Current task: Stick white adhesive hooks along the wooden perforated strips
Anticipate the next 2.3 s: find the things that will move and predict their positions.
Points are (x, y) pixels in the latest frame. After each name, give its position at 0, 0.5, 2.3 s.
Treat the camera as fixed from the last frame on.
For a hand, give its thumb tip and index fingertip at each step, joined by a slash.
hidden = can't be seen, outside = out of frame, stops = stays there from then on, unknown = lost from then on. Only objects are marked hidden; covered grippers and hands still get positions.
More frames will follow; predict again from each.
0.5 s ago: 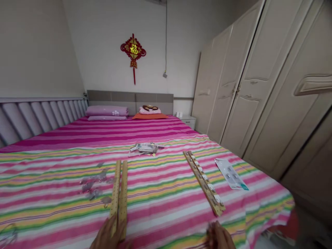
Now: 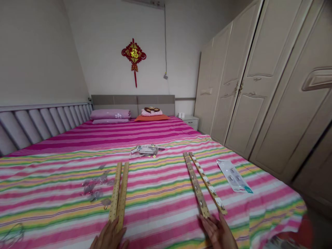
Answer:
perforated wooden strip: (196, 184) (195, 183) (99, 178)
right hand: (216, 211)/(213, 217) (202, 199)/(199, 204) (93, 190)/(96, 198)

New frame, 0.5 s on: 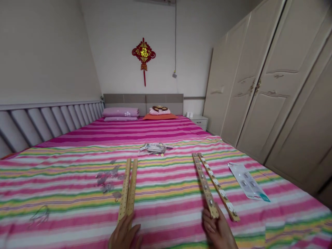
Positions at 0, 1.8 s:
perforated wooden strip: (204, 184) (110, 171)
left hand: (137, 233)/(138, 227) (93, 175)/(99, 178)
right hand: (212, 201)/(208, 207) (106, 182)/(109, 190)

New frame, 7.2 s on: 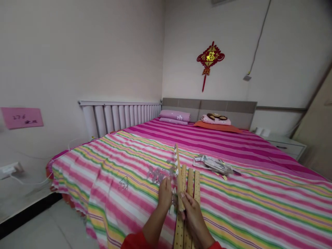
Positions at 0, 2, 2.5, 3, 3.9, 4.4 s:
perforated wooden strip: (178, 177) hidden hidden hidden (209, 224) (221, 233)
left hand: (170, 175)/(173, 181) (166, 154)/(169, 160) (172, 169)/(173, 167) outside/(166, 239) outside outside

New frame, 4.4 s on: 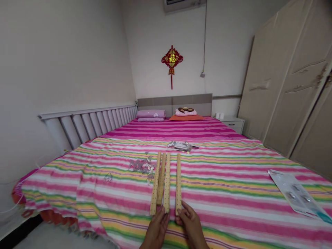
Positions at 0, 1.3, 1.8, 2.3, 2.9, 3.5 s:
left hand: (165, 209)/(162, 207) (159, 235)/(157, 241) unknown
right hand: (178, 208)/(179, 201) (193, 218)/(187, 221) unknown

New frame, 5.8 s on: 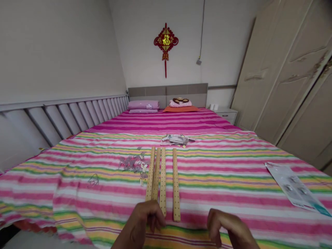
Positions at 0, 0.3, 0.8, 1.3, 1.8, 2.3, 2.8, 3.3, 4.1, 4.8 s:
white adhesive hook: hidden hidden (143, 181) (141, 182) (142, 182) (172, 212) (179, 217) (179, 215) (179, 207) (178, 210)
left hand: (138, 212)/(163, 230) (142, 176)/(153, 201) (147, 182)/(153, 207) (143, 182)/(141, 192) (142, 184)/(141, 187) (169, 214)/(173, 212) (178, 214)/(181, 215) (175, 213)/(179, 213) (169, 209)/(176, 199) (174, 221)/(178, 206)
right hand: outside/(216, 247) (224, 181)/(214, 208) (209, 185)/(209, 214) (198, 192)/(197, 218) (180, 211)/(182, 221) (180, 200)/(178, 216) (180, 214)/(179, 212) (183, 208)/(185, 219) (178, 204)/(181, 207) (176, 203)/(180, 207)

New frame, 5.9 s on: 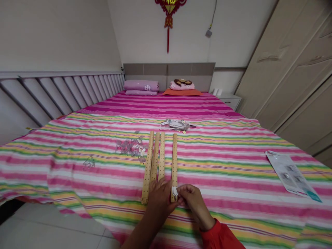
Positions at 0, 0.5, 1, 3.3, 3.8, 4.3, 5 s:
white adhesive hook: hidden hidden hidden (140, 154) (148, 157) (164, 170) (176, 169)
left hand: (177, 200)/(173, 183) (173, 201)/(174, 187) (175, 204)/(174, 187) (140, 155)/(140, 155) (145, 158)/(146, 157) (158, 168)/(162, 168) (174, 174)/(172, 168)

